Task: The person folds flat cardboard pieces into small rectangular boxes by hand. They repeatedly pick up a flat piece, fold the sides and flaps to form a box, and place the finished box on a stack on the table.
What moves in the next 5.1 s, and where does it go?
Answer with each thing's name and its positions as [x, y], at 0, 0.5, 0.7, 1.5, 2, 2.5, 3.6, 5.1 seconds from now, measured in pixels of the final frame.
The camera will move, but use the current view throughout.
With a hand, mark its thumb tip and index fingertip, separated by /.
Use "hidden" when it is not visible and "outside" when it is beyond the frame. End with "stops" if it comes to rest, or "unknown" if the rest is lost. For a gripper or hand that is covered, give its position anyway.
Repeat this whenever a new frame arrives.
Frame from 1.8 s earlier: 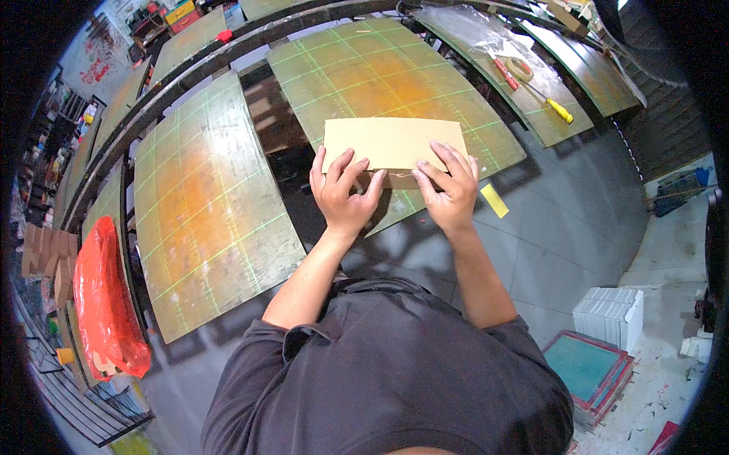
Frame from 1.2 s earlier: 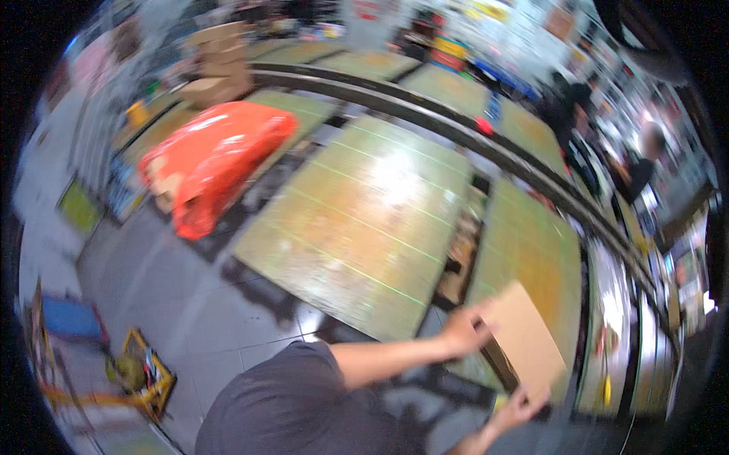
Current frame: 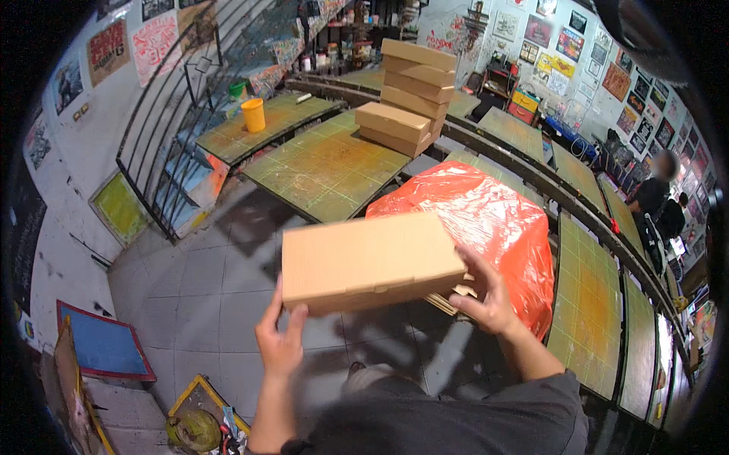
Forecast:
brown cardboard box: [370, 262] [374, 83] [404, 106] [416, 122] [413, 115] [416, 107] stops
foldable brown cardboard box blank: hidden hidden hidden hidden hidden hidden [444, 280] [383, 319]
left hand: [303, 306]/[287, 279] [333, 92]/[329, 81] [366, 103]/[365, 94] [383, 126]/[379, 111] [383, 109]/[382, 103] [394, 67]/[397, 68] [363, 132]/[384, 107] [344, 233]/[380, 270]
right hand: [451, 300]/[462, 246] [410, 102]/[430, 84] [425, 120]/[450, 111] [428, 135]/[449, 132] [429, 127]/[452, 123] [464, 87]/[482, 94] [457, 313]/[468, 296] [362, 441]/[375, 436]

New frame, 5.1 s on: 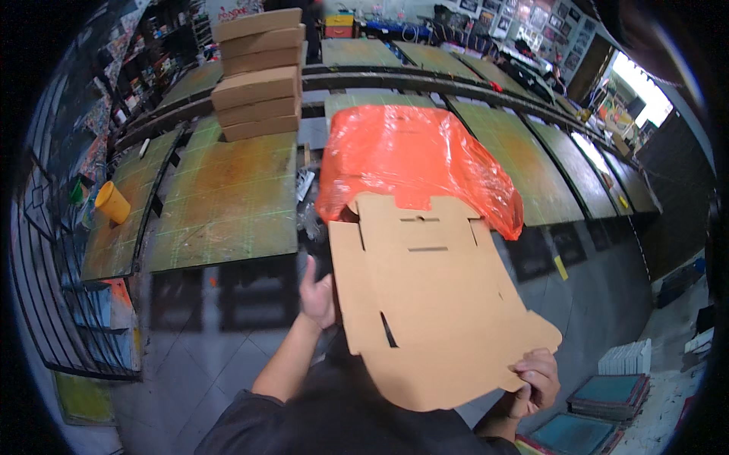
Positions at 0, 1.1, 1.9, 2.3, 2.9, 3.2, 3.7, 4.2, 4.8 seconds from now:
foldable brown cardboard box blank: [433, 301] [365, 402] [525, 367] [562, 321] [630, 247] [623, 205] [601, 199] [604, 195] [601, 201]
left hand: [307, 256]/[360, 259] [268, 367]/[288, 356] [531, 353]/[535, 337] [570, 306]/[570, 298] [625, 253]/[626, 245] [610, 220]/[607, 217] [579, 197]/[584, 182] [585, 188]/[588, 178] [591, 193]/[590, 192]
right hand: [524, 384]/[524, 374] [459, 379]/[461, 369] [522, 403]/[531, 399] [564, 357]/[561, 358] [634, 286]/[634, 283] [631, 233]/[632, 231] [610, 234]/[618, 222] [612, 229]/[613, 226] [612, 232]/[613, 229]

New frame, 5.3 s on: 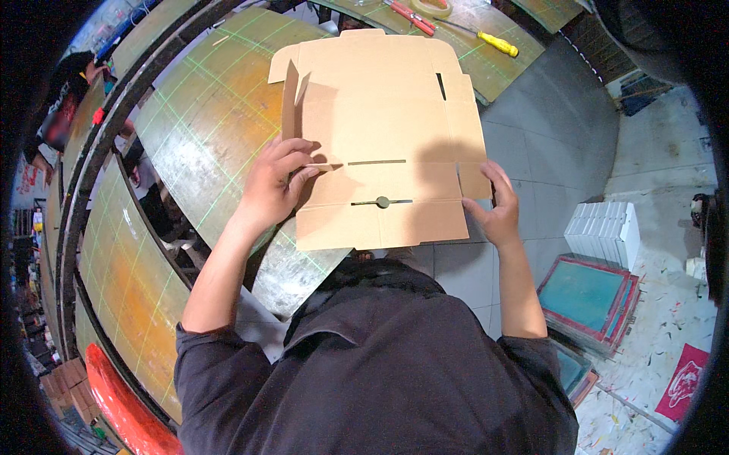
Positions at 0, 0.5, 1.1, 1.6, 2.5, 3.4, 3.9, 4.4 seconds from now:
foldable brown cardboard box blank: [376, 136] [379, 136] [373, 137] [369, 122] [368, 108] [364, 103] [351, 119] [302, 231]
left hand: [311, 168]/[313, 161] [311, 163]/[308, 157] [287, 208]/[315, 150] [303, 210]/[316, 135] [316, 164]/[269, 124] [362, 163]/[356, 157] [342, 216]/[329, 164] [290, 426]/[274, 426]
right hand: [462, 200]/[479, 164] [459, 158]/[463, 143] [468, 184]/[446, 143] [453, 188]/[450, 144] [440, 158]/[486, 122] [429, 165]/[435, 125] [403, 191]/[441, 128] [289, 418]/[268, 416]

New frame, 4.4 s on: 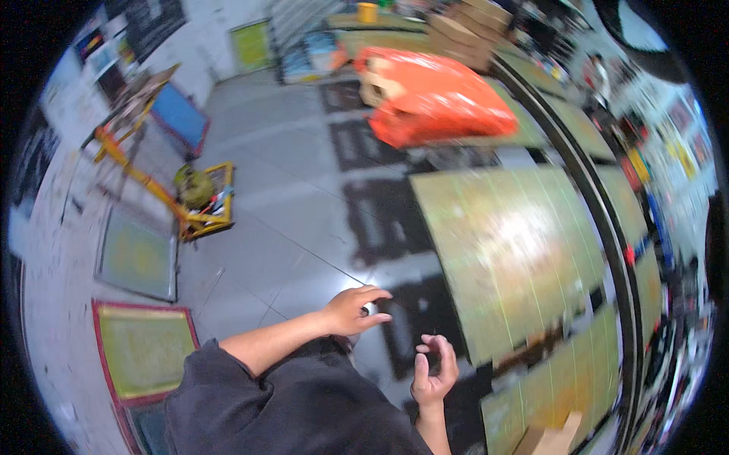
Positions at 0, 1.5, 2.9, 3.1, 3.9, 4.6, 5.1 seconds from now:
left hand: [386, 323]/[387, 300] [208, 178]/[206, 184] [283, 132]/[292, 142] [330, 122]/[334, 126] [310, 203]/[322, 210] [387, 366]/[395, 365] [540, 428]/[548, 417]
right hand: [418, 354]/[433, 338] [205, 77]/[196, 77] [250, 122]/[249, 128] [247, 135]/[245, 142] [218, 263]/[218, 272] [249, 335]/[248, 335] outside

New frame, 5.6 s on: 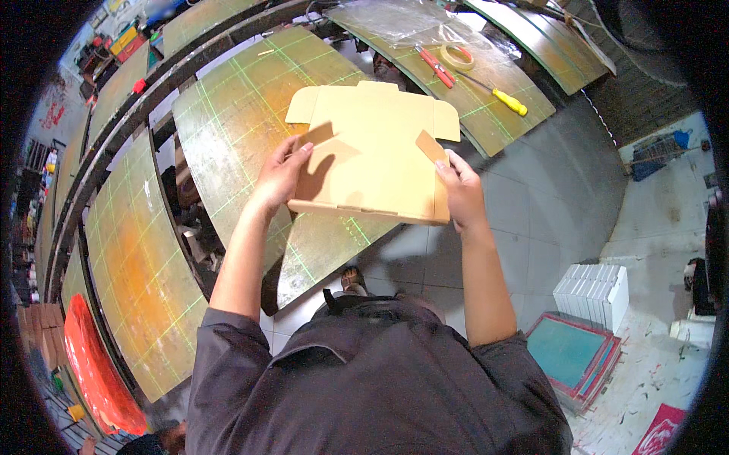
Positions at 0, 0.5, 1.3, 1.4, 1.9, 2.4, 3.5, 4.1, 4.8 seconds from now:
foldable brown cardboard box blank: [371, 159] [384, 178] [389, 174] [390, 182] [389, 189] [390, 194] [392, 189] [389, 192] [387, 194]
left hand: [311, 144]/[307, 137] [299, 172]/[309, 171] [272, 203]/[266, 178] [274, 205]/[279, 182] [292, 190]/[307, 170] [323, 227]/[308, 205] [379, 238]/[374, 218] [390, 251]/[385, 233] [327, 244]/[308, 224]
right hand: [437, 163]/[441, 153] [447, 153]/[441, 145] [485, 139]/[455, 122] [481, 142]/[456, 124] [453, 148]/[435, 144] [457, 185]/[452, 158] [428, 215]/[438, 182] [435, 228]/[431, 208] [455, 199]/[457, 178]

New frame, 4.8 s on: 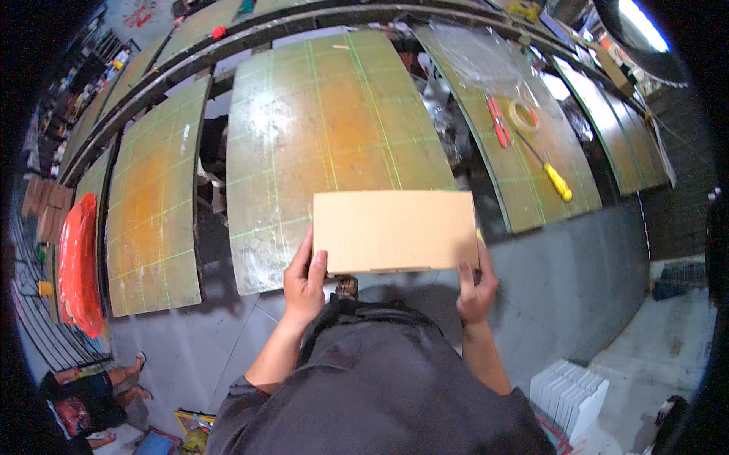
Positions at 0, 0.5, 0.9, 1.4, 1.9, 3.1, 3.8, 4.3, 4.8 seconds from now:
foldable brown cardboard box blank: [394, 231] [397, 220] [307, 92] [268, 74] stops
flat die-cut cardboard sheet: hidden hidden hidden hidden [73, 316] [73, 316] [72, 311] [59, 331] [69, 339]
left hand: [319, 255]/[311, 229] [344, 265]/[313, 212] [264, 126]/[243, 95] [220, 163]/[203, 142] [219, 296]/[196, 259] [89, 317]/[78, 309] [80, 306]/[81, 302] [67, 325]/[67, 321] [86, 344]/[84, 343]
right hand: [460, 261]/[473, 241] [467, 265]/[478, 243] [368, 119]/[387, 95] [351, 167]/[371, 139] [317, 341]/[346, 316] [135, 359]/[136, 344] [114, 364]/[115, 351] [102, 365]/[105, 354] [97, 327]/[101, 324]

